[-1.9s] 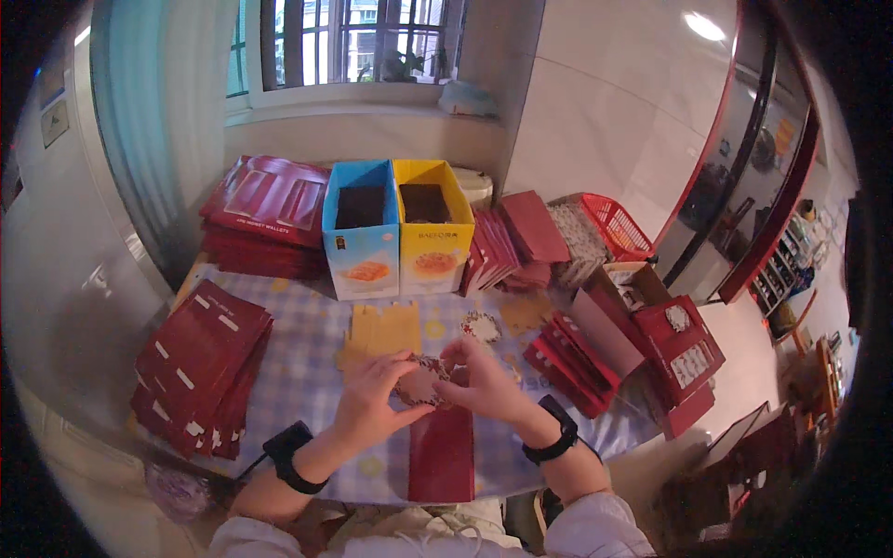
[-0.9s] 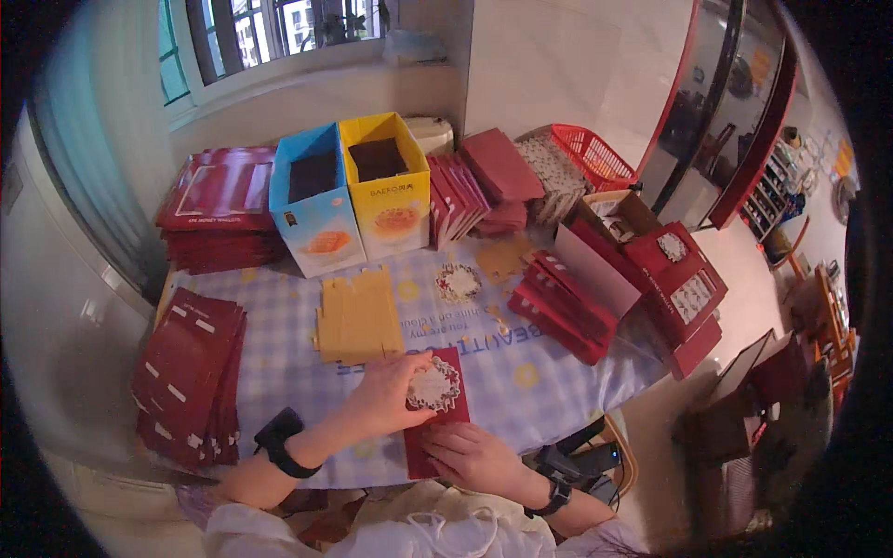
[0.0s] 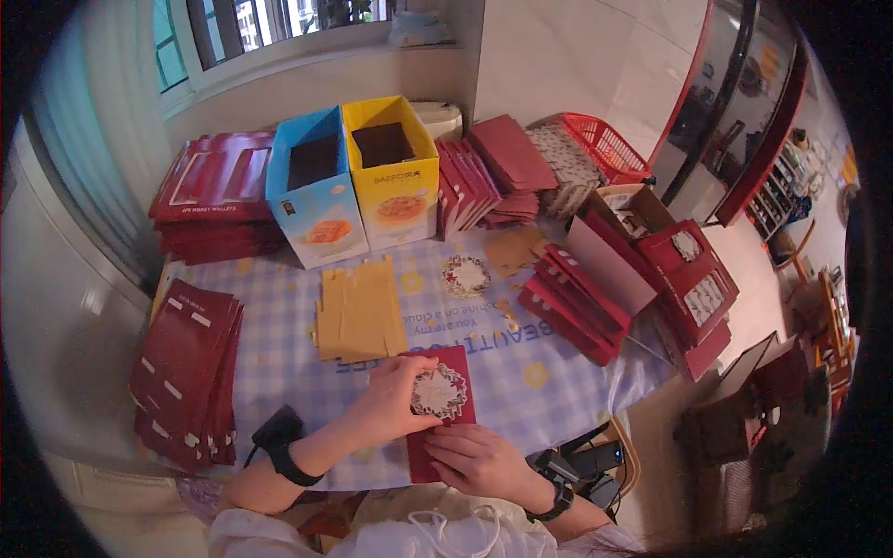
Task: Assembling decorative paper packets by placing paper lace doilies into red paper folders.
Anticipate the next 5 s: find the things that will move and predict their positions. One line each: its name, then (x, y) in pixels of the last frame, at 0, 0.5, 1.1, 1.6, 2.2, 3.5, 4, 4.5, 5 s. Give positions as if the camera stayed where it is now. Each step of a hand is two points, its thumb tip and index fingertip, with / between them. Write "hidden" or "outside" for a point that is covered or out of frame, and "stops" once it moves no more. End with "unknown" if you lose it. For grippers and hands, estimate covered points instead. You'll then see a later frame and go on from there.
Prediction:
floral paper lace doily: (438, 392) (440, 392) (441, 393) (442, 389) (442, 387) (452, 322) hidden hidden hidden
red paper folder: (441, 417) (441, 417) (441, 417) (441, 417) (441, 417) (453, 354) (397, 231) (452, 174) (443, 176)
left hand: (436, 423)/(432, 365) (437, 422)/(432, 367) (432, 422)/(432, 364) (434, 418)/(432, 363) (419, 417)/(430, 388) (452, 417)/(450, 368) (393, 291)/(387, 249) (451, 218)/(454, 175) (438, 224)/(430, 186)
right hand: (441, 463)/(432, 447) (444, 463)/(437, 450) (450, 453)/(440, 435) (448, 433)/(437, 400) (449, 441)/(439, 401) (453, 274)/(452, 274) (422, 207)/(432, 181) (448, 195)/(462, 182) (456, 202)/(464, 188)

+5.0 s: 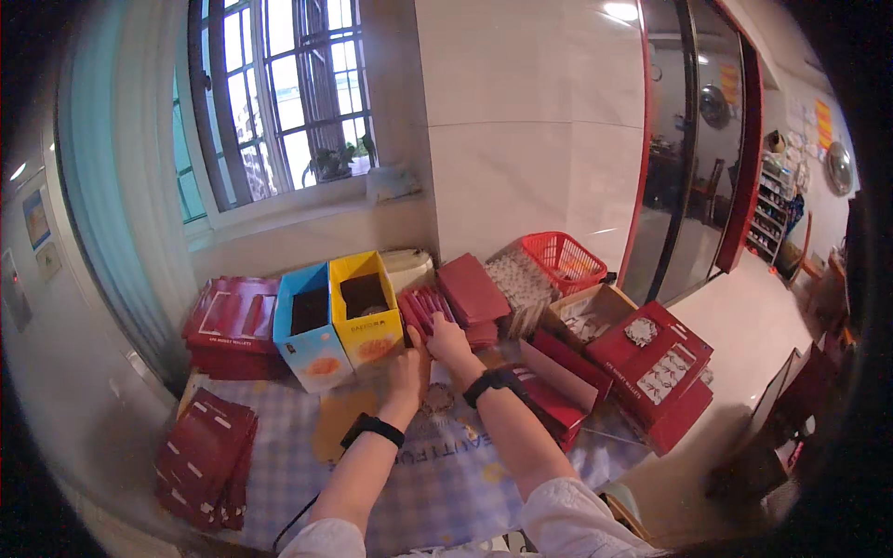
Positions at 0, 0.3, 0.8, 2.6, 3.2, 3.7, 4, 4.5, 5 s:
red paper folder: (555, 382) (555, 382) (545, 368) (424, 496) stops
left hand: (415, 355)/(404, 324) (415, 366)/(402, 337) (369, 455)/(363, 444) (413, 540)/(434, 519) (413, 527)/(424, 508) (376, 474)/(375, 461) (370, 470)/(371, 458) (357, 456)/(367, 444) (360, 460)/(371, 448)
right hand: (429, 335)/(436, 322) (429, 343)/(430, 330) (544, 357)/(548, 341) (420, 413)/(425, 401) (395, 454)/(395, 448) (392, 446)/(391, 438) (393, 431)/(393, 424) (391, 444)/(386, 438) (391, 446)/(386, 440)

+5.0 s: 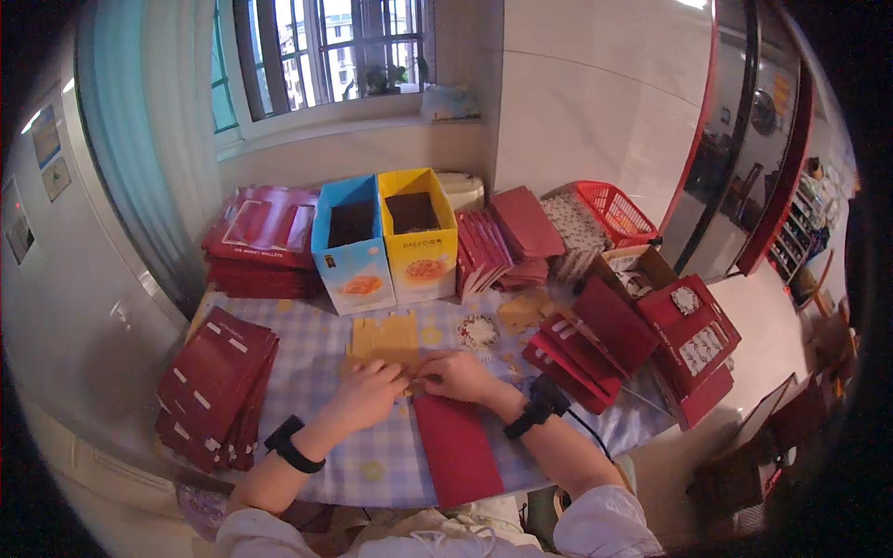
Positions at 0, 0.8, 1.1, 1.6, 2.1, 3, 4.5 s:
floral paper lace doily: (479, 331) (479, 331) (480, 328) (480, 325) (474, 320) (453, 304) (466, 318)
left hand: (391, 395)/(404, 382) (408, 375)/(416, 356) (480, 343)/(472, 320) (474, 350)/(487, 317) (469, 337)/(462, 304) (432, 307)/(430, 311) (454, 327)/(456, 318)
right hand: (426, 382)/(421, 375) (473, 309)/(470, 308) (493, 294)/(490, 293) (489, 293)/(488, 291) (489, 295)/(488, 294) (485, 301)/(481, 305) (481, 329)/(480, 317)

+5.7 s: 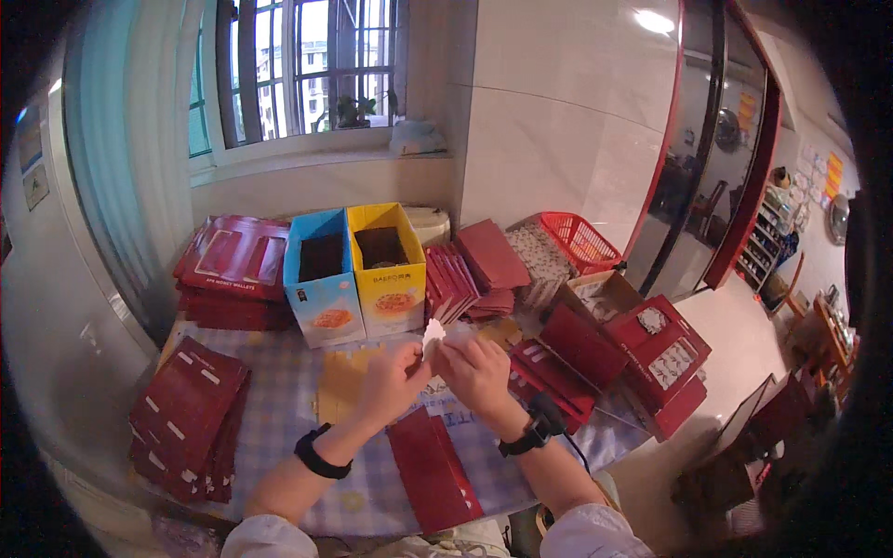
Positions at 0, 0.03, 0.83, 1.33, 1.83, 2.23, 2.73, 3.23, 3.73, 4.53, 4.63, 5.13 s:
floral paper lace doily: (434, 342) (434, 342) (424, 334) (426, 334) (463, 353) (447, 367) (381, 380) (419, 449) (426, 456) stops
left hand: (426, 362)/(424, 356) (427, 363)/(425, 357) (410, 343)/(412, 338) (415, 346)/(411, 346) (429, 370)/(430, 347) (423, 365)/(425, 358) (359, 374)/(358, 370) (399, 444)/(398, 442) (408, 448)/(410, 446) stops
right hand: (441, 363)/(443, 348) (441, 362)/(444, 348) (475, 331)/(481, 332) (450, 336)/(444, 329) (462, 353)/(448, 338) (434, 373)/(416, 356) (450, 424)/(439, 407) (439, 523)/(429, 497) (438, 493)/(443, 468) (440, 483)/(442, 459) (440, 484)/(440, 461) (450, 487)/(434, 468)

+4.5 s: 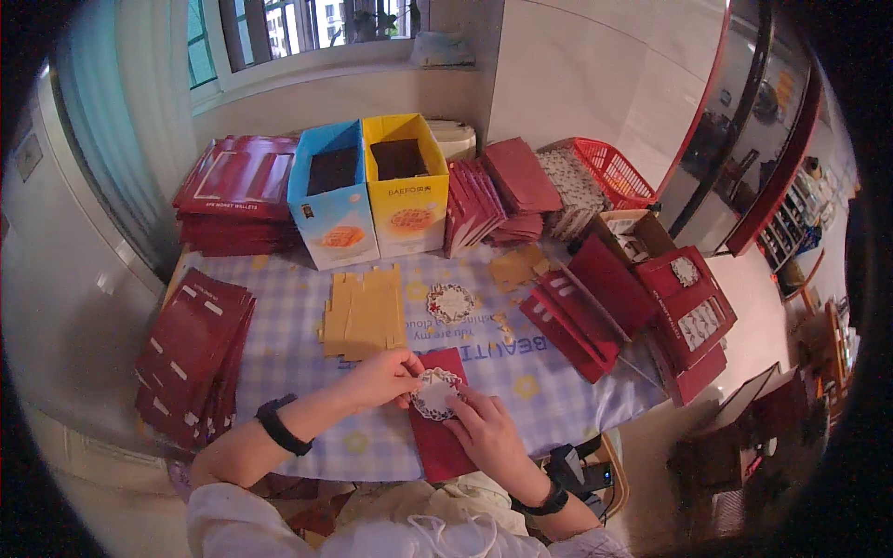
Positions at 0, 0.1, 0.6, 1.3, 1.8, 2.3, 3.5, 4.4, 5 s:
red paper folder: (444, 417) (444, 417) (444, 417) (442, 414) (459, 404) (489, 192) (460, 200) hidden hidden
floral paper lace doily: (438, 393) (438, 394) (438, 395) (443, 395) (448, 385) (497, 171) hidden hidden hidden
red paper folder: (604, 293) (604, 293) (604, 293) (604, 293) (604, 293) (604, 293) (604, 293) (540, 283) (445, 294)
left hand: (421, 384)/(420, 378) (421, 384)/(420, 378) (422, 385)/(415, 378) (415, 428)/(428, 403) (424, 427)/(433, 382) (465, 270)/(461, 230) (436, 281)/(428, 266) (426, 308)/(419, 237) (406, 318)/(410, 292)
right hand: (450, 425)/(454, 399) (450, 426)/(452, 401) (460, 430)/(445, 408) (461, 429)/(454, 404) (479, 414)/(480, 368) (506, 207)/(530, 178) (465, 206)/(465, 188) (586, 275)/(586, 266) (483, 268)/(471, 260)

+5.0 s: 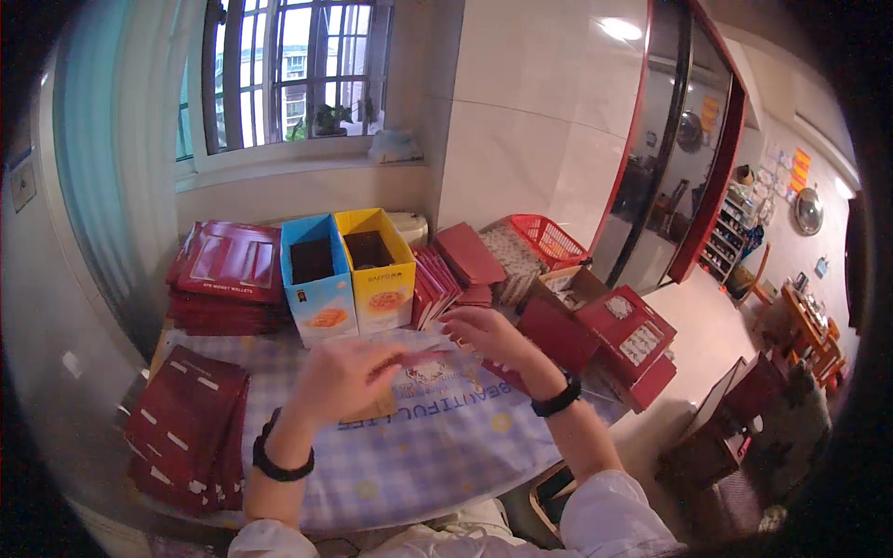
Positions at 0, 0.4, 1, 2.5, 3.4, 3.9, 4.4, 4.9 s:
red paper folder: (426, 354) (438, 438) (436, 446) stops
floral paper lace doily: (424, 370) (423, 368) (423, 359) (438, 325) (424, 338) (362, 376) (367, 384) (367, 381)
left hand: (402, 373)/(402, 353) (456, 483)/(466, 466) (457, 470)/(450, 443) (412, 359)/(413, 332) (406, 334)/(397, 325) (358, 386)/(351, 378) stops
right hand: (451, 332)/(440, 327) (423, 378)/(422, 361) (433, 373)/(427, 363) (455, 330)/(453, 329) (444, 339)/(442, 329) (395, 401)/(396, 396) stops

